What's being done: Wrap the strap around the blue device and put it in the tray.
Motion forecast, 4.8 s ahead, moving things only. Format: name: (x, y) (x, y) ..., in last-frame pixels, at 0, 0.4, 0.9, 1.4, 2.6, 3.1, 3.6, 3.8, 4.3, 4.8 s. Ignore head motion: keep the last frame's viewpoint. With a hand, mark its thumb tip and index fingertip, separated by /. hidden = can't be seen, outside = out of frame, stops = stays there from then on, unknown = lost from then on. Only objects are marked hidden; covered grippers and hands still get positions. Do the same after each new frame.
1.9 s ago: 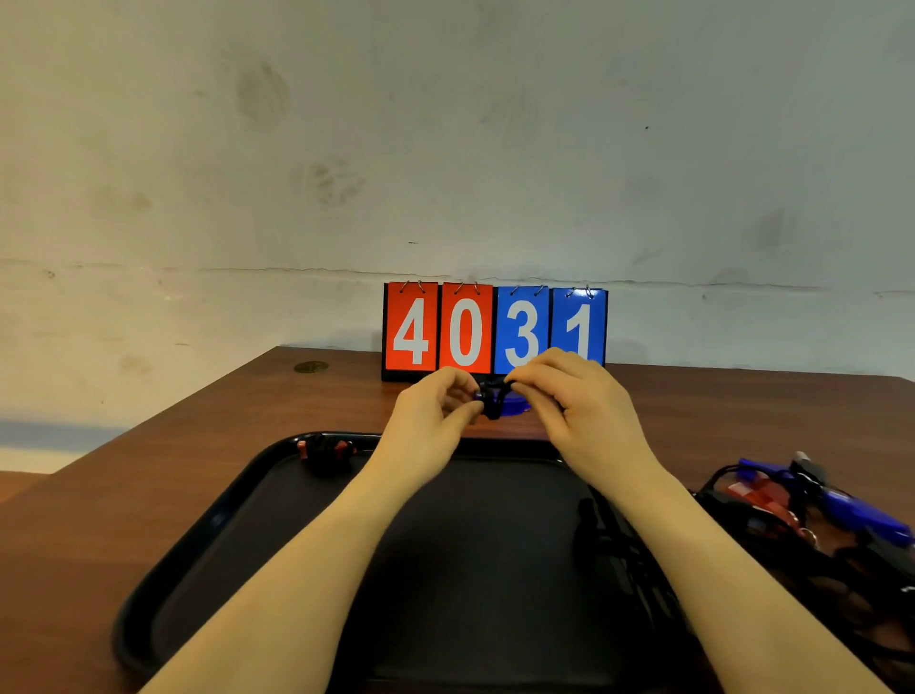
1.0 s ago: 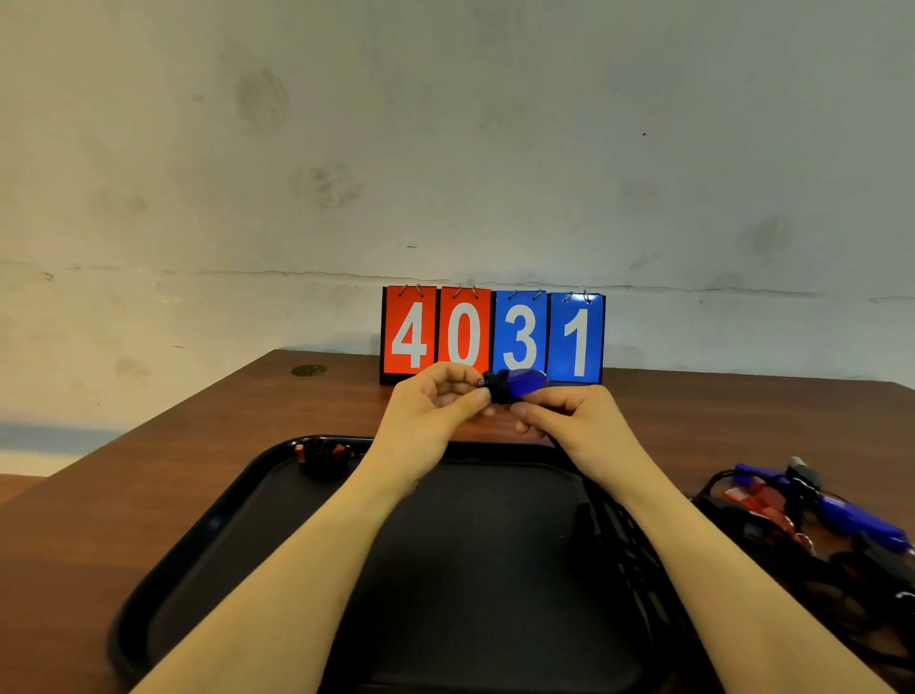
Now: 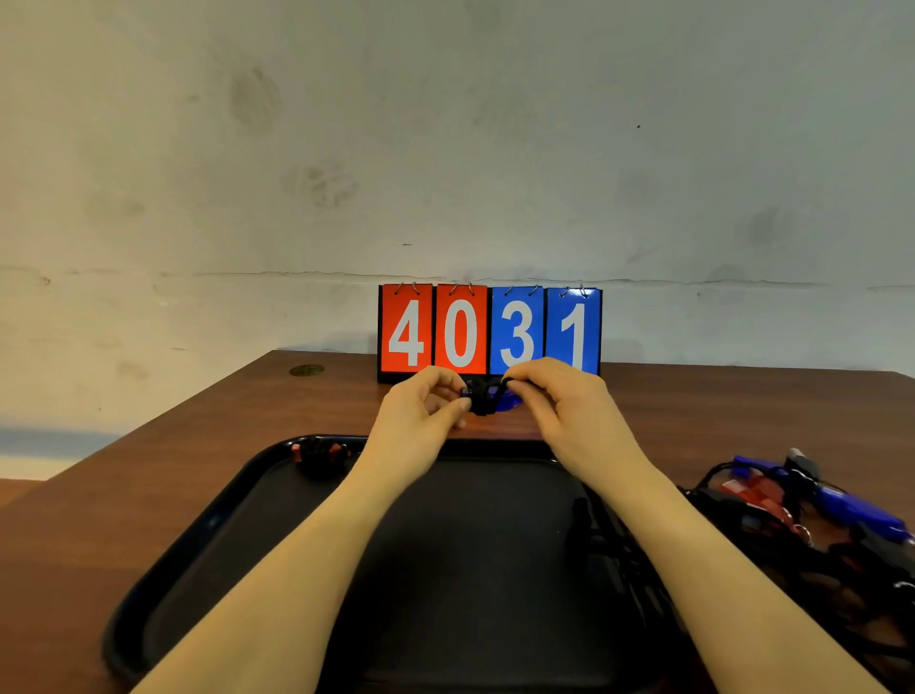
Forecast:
blue whistle with black strap: (489, 396) (508, 413) (502, 381) (462, 380) (512, 399) (499, 378) (497, 393) (490, 393) (482, 398) (477, 398)
left hand: (469, 396)/(470, 385) (486, 411)/(492, 400) (476, 391)/(482, 375) (439, 381)/(438, 371) (487, 408)/(491, 395) (473, 388)/(474, 370) (497, 404)/(483, 389) (498, 407)/(501, 361) (502, 408)/(494, 379) (496, 405)/(488, 377)
right hand: (513, 379)/(501, 372) (521, 383)/(513, 378) (508, 401)/(499, 399) (490, 412)/(479, 412) (532, 382)/(520, 370) (517, 388)/(510, 378) (511, 394)/(506, 380) (510, 393)/(503, 387) (502, 396)/(504, 382) (511, 393)/(502, 373)

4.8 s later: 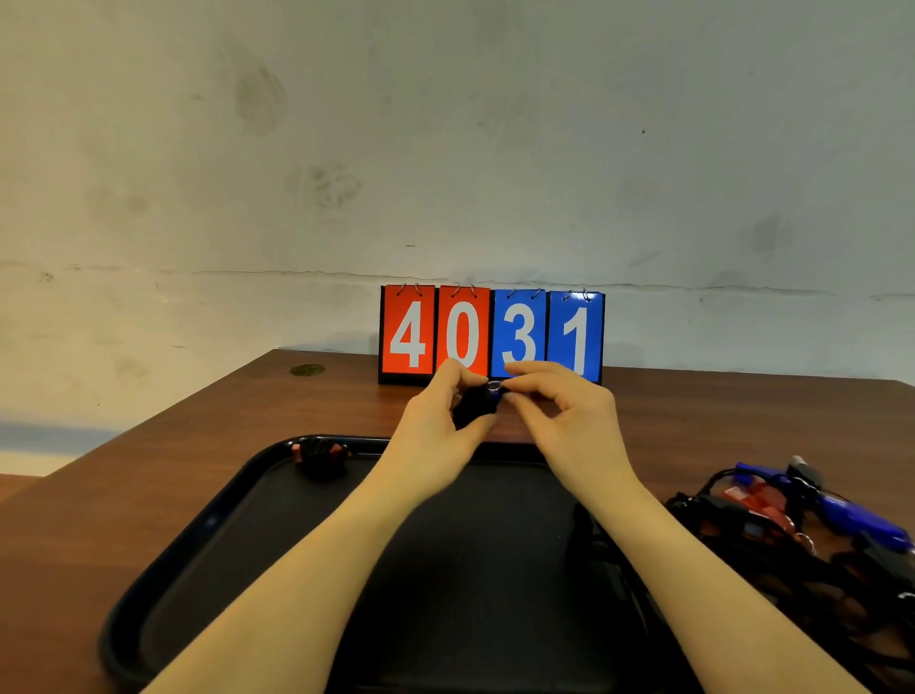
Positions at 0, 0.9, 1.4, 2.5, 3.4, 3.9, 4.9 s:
left hand: (498, 408)/(490, 379) (477, 392)/(482, 390) (489, 403)/(493, 402) (500, 411)/(503, 404) (498, 425)/(494, 385) (495, 416)/(483, 375) (501, 412)/(491, 385)
right hand: (513, 396)/(505, 376) (492, 409)/(483, 387) (493, 416)/(492, 407) (502, 424)/(500, 419) (503, 407)/(505, 401) (502, 399)/(502, 392) (512, 392)/(507, 395)

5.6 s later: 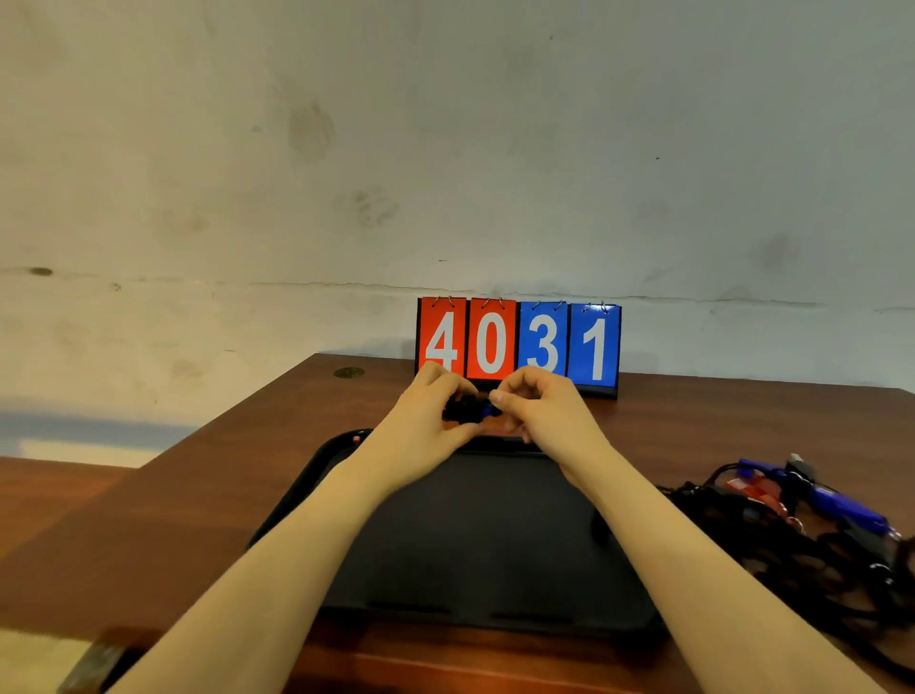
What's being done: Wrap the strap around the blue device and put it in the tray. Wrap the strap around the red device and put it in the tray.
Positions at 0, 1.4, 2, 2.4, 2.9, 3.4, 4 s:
blue whistle with black strap: (469, 409) hidden (350, 491) stops
red whistle with black strap: (759, 498) (759, 498) (759, 498) (759, 498) (759, 498) (710, 491) (651, 484)
left hand: (486, 420)/(479, 386) (366, 469)/(373, 449) (585, 478)/(587, 480) (654, 487)/(635, 478) (583, 411)/(591, 410) (547, 387)/(547, 379) (549, 409)/(560, 407)
right hand: (492, 390)/(494, 394) (396, 462)/(396, 474) (643, 467)/(621, 471) (663, 487)/(651, 477) (654, 474)/(641, 450) (649, 449)/(665, 425) (659, 417)/(621, 398)

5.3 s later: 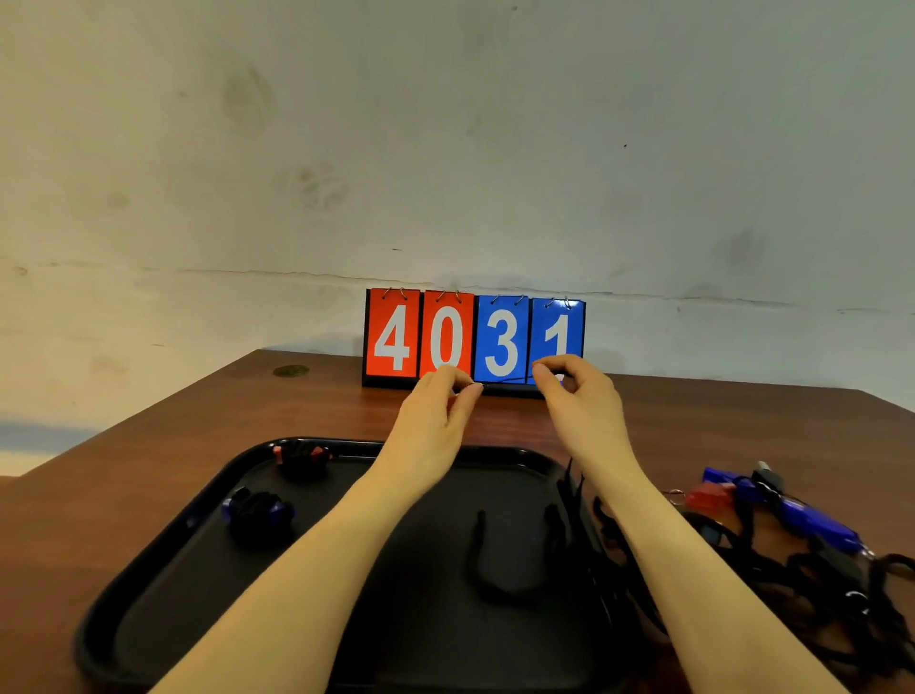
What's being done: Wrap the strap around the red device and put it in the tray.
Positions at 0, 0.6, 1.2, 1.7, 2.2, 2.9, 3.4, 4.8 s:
red whistle with black strap: hidden (469, 410) (490, 393) (476, 413) (510, 448) (503, 393) (480, 388) (505, 390)
left hand: (479, 381)/(477, 384) (472, 410)/(489, 382) (477, 400)/(480, 374) (467, 409)/(467, 394) (495, 440)/(500, 418) (476, 400)/(473, 383) (460, 390)/(453, 376) (476, 404)/(475, 385)
right hand: (538, 365)/(531, 366) (568, 379)/(560, 375) (556, 400)/(549, 394) (471, 444)/(461, 432) (503, 412)/(496, 402) (493, 420)/(489, 414) (485, 407)/(475, 408) (509, 406)/(502, 419)

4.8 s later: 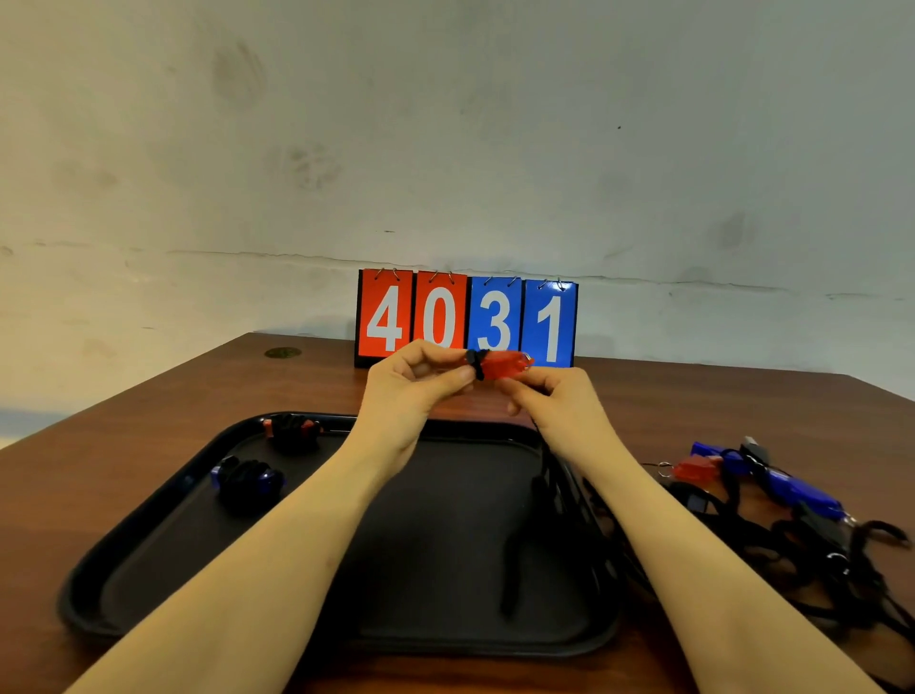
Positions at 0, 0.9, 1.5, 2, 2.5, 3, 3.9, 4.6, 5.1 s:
red whistle with black strap: (497, 365) (470, 375) (506, 398) (507, 372) (475, 362) (473, 374) (510, 391) (475, 360) (476, 367)
left hand: (467, 373)/(467, 353) (451, 369)/(448, 356) (477, 393)/(479, 378) (477, 377)/(477, 361) (450, 366)/(447, 350) (458, 370)/(455, 357) (483, 395)/(483, 375) (447, 363)/(442, 349) (456, 366)/(453, 354)
right hand: (500, 376)/(494, 389) (490, 373)/(485, 363) (511, 363)/(507, 356) (512, 369)/(503, 371) (477, 391)/(476, 414) (490, 374)/(487, 367) (522, 360)/(519, 352) (480, 390)/(474, 399) (502, 371)/(498, 359)

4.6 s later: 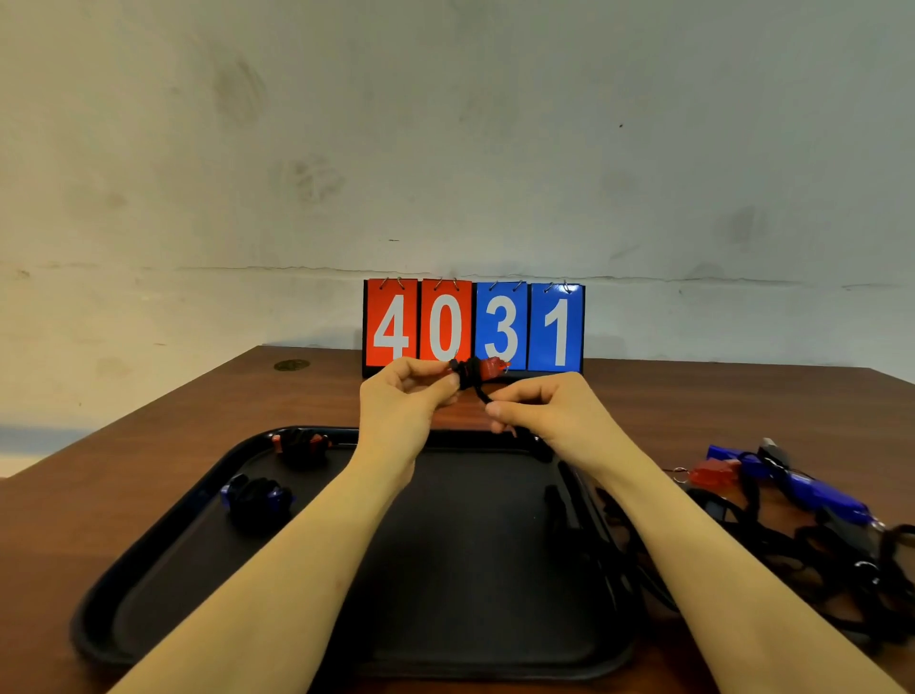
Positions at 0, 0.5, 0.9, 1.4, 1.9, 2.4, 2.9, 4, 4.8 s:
red whistle with black strap: (480, 371) (482, 377) (493, 386) (515, 396) (492, 368) (496, 379) (488, 386) stops
left hand: (453, 373)/(447, 360) (461, 376)/(458, 365) (470, 384)/(471, 367) (484, 396)/(484, 381) (465, 382)/(463, 362) (486, 381)/(471, 369) (500, 396)/(493, 370) (494, 402)/(495, 375) (506, 403)/(503, 378)
right hand: (486, 401)/(481, 410) (508, 381)/(503, 368) (515, 374)/(505, 363) (524, 370)/(514, 368) (516, 372)/(504, 355) (510, 380)/(502, 361) (502, 382)/(505, 370) (506, 378)/(501, 371) (504, 386)/(505, 385)

